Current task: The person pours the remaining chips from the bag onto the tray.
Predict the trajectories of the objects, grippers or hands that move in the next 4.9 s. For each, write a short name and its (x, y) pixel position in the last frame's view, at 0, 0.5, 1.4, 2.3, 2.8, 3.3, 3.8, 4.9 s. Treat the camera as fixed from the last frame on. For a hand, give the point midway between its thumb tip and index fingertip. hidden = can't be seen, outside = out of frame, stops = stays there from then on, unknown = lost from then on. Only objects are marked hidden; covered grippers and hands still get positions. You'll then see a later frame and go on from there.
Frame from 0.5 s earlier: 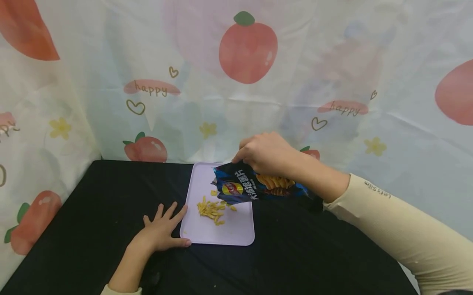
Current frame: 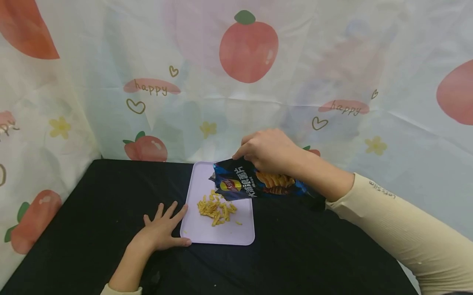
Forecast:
blue and black chip bag: (256, 180) (255, 180) (254, 180) (253, 181) (254, 181) (253, 180) (255, 182) (283, 194)
right hand: (248, 159) (247, 158) (245, 160) (244, 161) (245, 160) (246, 160) (247, 162) (317, 177)

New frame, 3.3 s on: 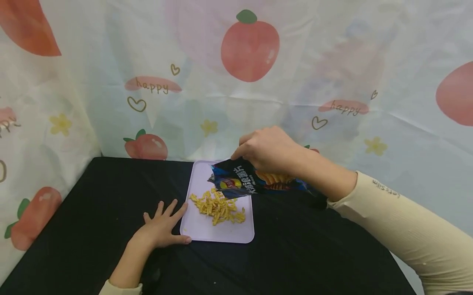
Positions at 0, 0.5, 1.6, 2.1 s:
blue and black chip bag: (254, 178) (256, 180) (282, 193) (283, 203)
right hand: (247, 159) (248, 160) (316, 177) (316, 196)

